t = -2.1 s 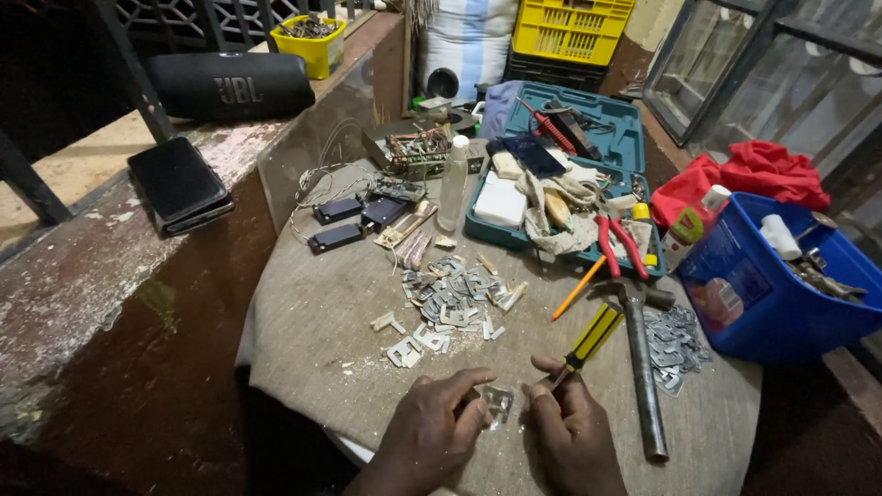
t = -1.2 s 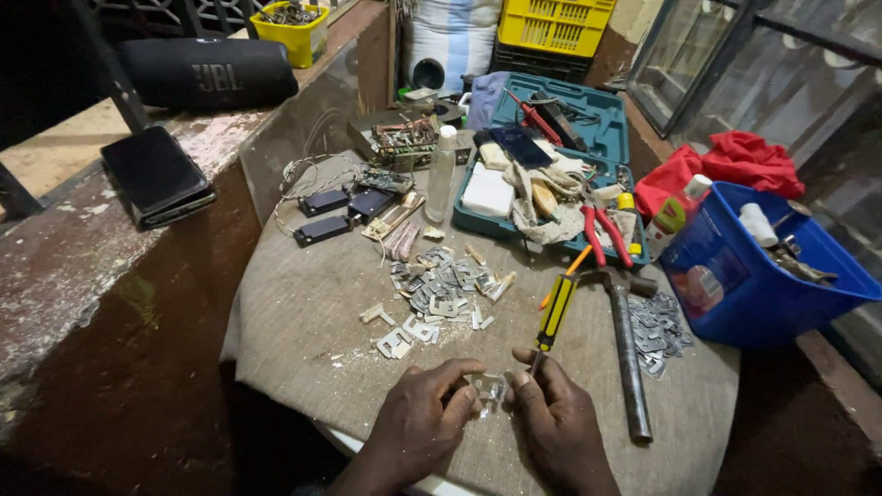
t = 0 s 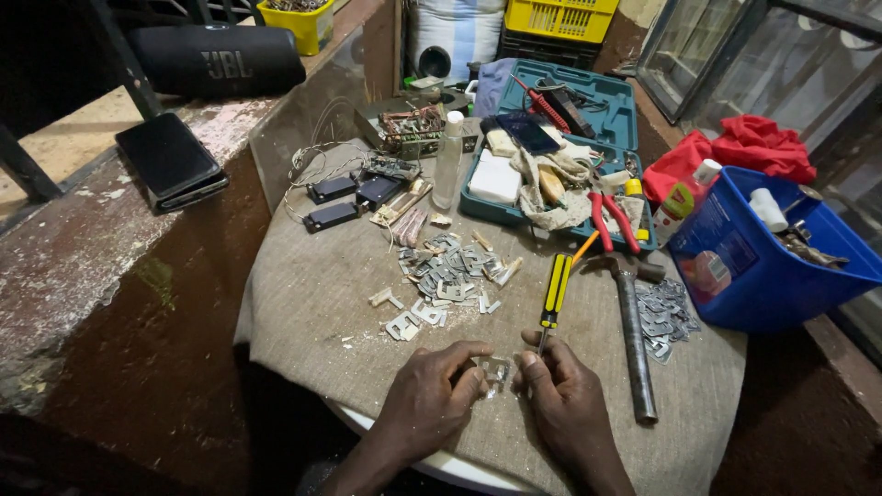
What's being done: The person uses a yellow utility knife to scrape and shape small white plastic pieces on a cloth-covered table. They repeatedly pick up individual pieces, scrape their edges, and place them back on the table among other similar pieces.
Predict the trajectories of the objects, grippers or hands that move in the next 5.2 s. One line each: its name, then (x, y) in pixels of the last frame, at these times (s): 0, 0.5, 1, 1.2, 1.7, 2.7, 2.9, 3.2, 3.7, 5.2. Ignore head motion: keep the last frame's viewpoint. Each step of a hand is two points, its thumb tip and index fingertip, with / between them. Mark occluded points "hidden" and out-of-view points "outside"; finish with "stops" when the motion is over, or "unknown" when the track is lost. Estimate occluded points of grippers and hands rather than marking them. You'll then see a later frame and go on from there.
yellow and black screwdriver: (550, 314) (545, 314) (542, 313) (546, 313) (564, 326) (542, 326) (538, 327) (537, 332) (565, 335) (586, 342)
right hand: (524, 356)/(517, 338) (524, 356)/(517, 342) (521, 357)/(515, 336) (524, 356)/(517, 338) (526, 354)/(527, 364) (528, 352)/(522, 370) (528, 351)/(524, 369) (528, 353)/(526, 377) (544, 352)/(554, 388) (543, 345)/(520, 356)

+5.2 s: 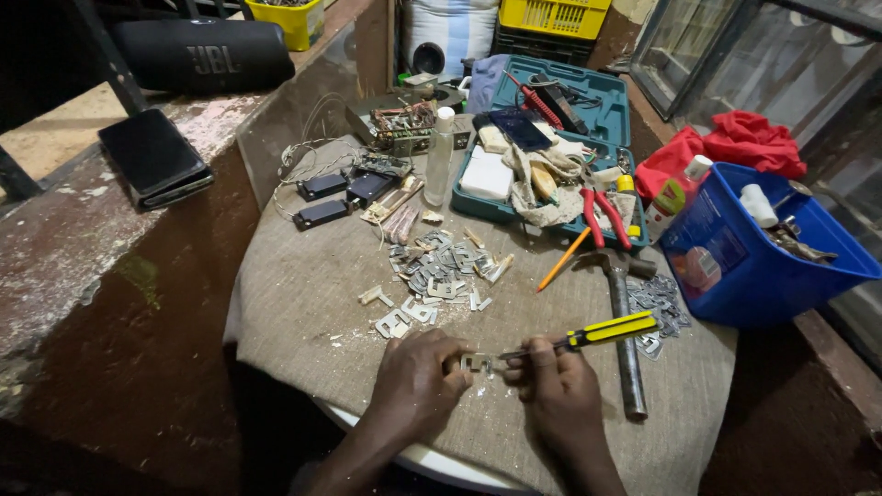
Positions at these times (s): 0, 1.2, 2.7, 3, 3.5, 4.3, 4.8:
yellow and black screwdriver: (580, 336) (548, 335) (561, 340) (562, 337) (558, 339) (555, 340) (548, 346)
right hand: (537, 340)/(515, 351) (500, 341)/(484, 362) (508, 360)/(503, 356) (510, 358)/(505, 352) (506, 359)/(503, 355) (504, 362)/(498, 357) (502, 361)/(495, 363)

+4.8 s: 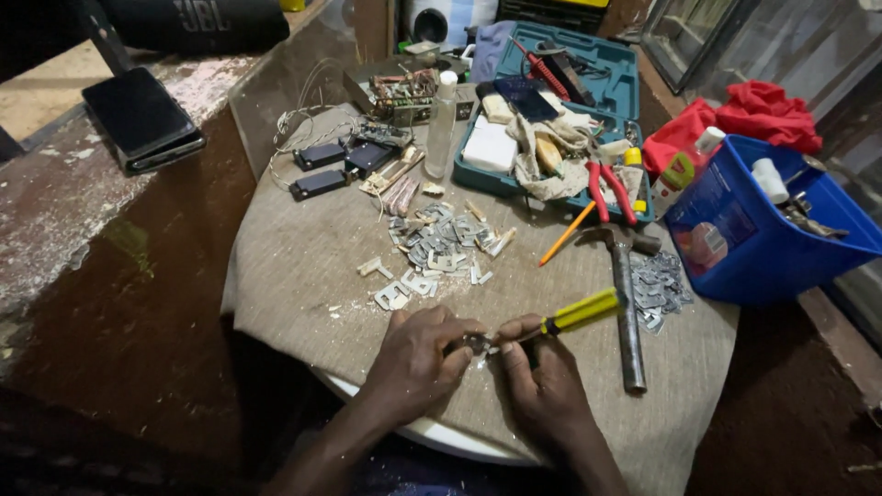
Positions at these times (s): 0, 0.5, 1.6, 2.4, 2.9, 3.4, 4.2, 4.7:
yellow and black screwdriver: (554, 324) (560, 323) (496, 312) (500, 310) (522, 306) (585, 303) (538, 350) (507, 344)
left hand: (469, 348)/(489, 333) (465, 350)/(482, 334) (480, 341)/(472, 362) (487, 348)/(489, 350) (475, 350)/(482, 345) (469, 350)/(477, 347) (467, 341)/(468, 343) (469, 351)/(465, 352)
right hand: (507, 338)/(499, 341) (510, 343)/(502, 343) (490, 345)/(493, 351) (504, 335)/(500, 359) (530, 334)/(512, 345) (565, 330)/(554, 330) (553, 343)/(538, 310) (474, 367)/(502, 334)

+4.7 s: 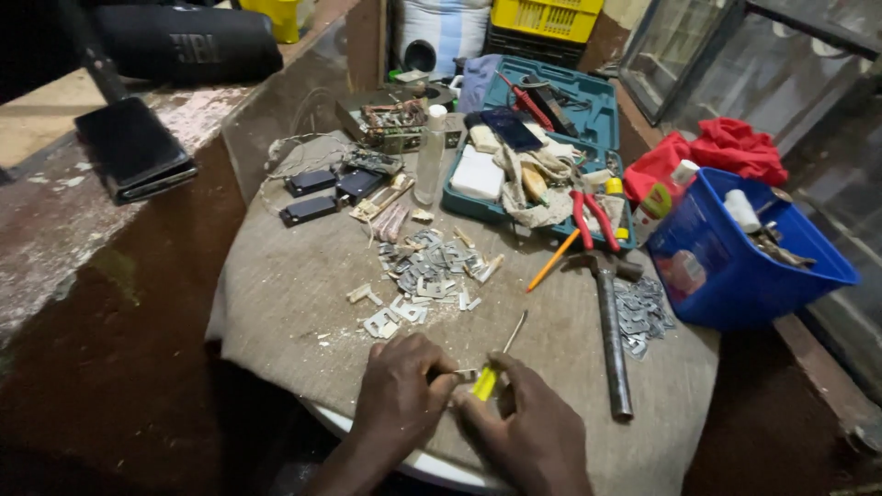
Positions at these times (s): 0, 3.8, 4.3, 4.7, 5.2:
yellow and black screwdriver: (492, 372) hidden hidden (545, 443) (533, 399)
left hand: (455, 379)/(451, 380) (449, 368)/(444, 375) (453, 368)/(455, 365) (448, 362)/(452, 354) (447, 360)/(453, 338)

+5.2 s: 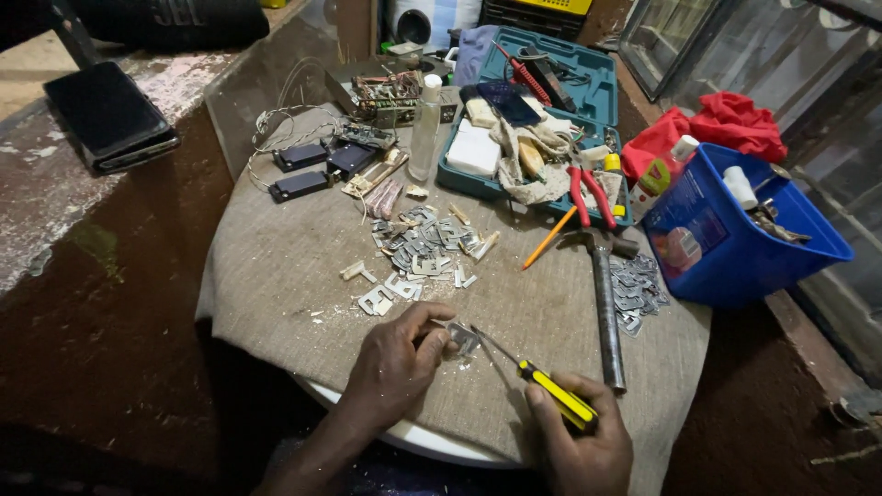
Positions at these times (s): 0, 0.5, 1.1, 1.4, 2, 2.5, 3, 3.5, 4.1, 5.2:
yellow and black screwdriver: (532, 375) (519, 357) (520, 352) (525, 352) (528, 359) (524, 354) (523, 354) (525, 360) (542, 367) (582, 377)
left hand: (446, 336)/(453, 315) (446, 333)/(449, 303) (447, 332)/(459, 320) (446, 334)/(455, 327) (450, 336)/(459, 315) (449, 334)/(456, 311) (446, 334)/(457, 316) (446, 336)/(456, 318) (446, 340)/(456, 331) (449, 334)/(456, 337)
right hand: (535, 390)/(556, 384) (523, 371)/(538, 365) (520, 370)/(539, 362) (527, 367)/(546, 363) (531, 371)/(548, 368) (525, 369)/(544, 366) (524, 369)/(544, 363) (526, 371)/(546, 364) (556, 367)/(567, 367) (561, 371)/(585, 380)

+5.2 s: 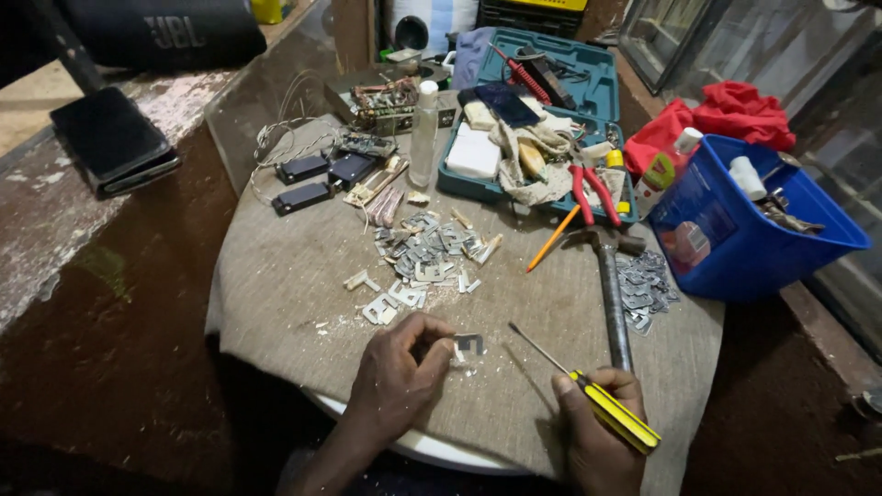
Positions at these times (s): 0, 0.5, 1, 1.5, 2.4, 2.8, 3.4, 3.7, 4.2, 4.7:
yellow and black screwdriver: (586, 384) (613, 403) (599, 402) (564, 332) (543, 448) (557, 459) (545, 467) (539, 447) (535, 438) (528, 440)
small flat notched metal plate: (467, 346) (474, 352) (476, 375) (468, 379) (463, 375) (462, 386) (461, 385) (460, 380) (464, 377) (475, 386)
left hand: (446, 345)/(454, 347) (451, 352)/(471, 332) (470, 363)/(477, 354) (461, 369)/(478, 357) (459, 364)/(466, 359) (459, 373)/(472, 367) (466, 399)/(472, 345) (465, 397)/(471, 340) (467, 397)/(477, 342) (465, 382)/(473, 372)
right hand: (563, 379)/(589, 387) (566, 377)/(590, 392) (549, 370)/(542, 354) (522, 342)/(504, 349) (491, 413)/(490, 406) (497, 415)/(505, 423) (501, 436)/(497, 451) (492, 399)/(490, 428) (495, 397)/(499, 425) (496, 398)/(493, 378)

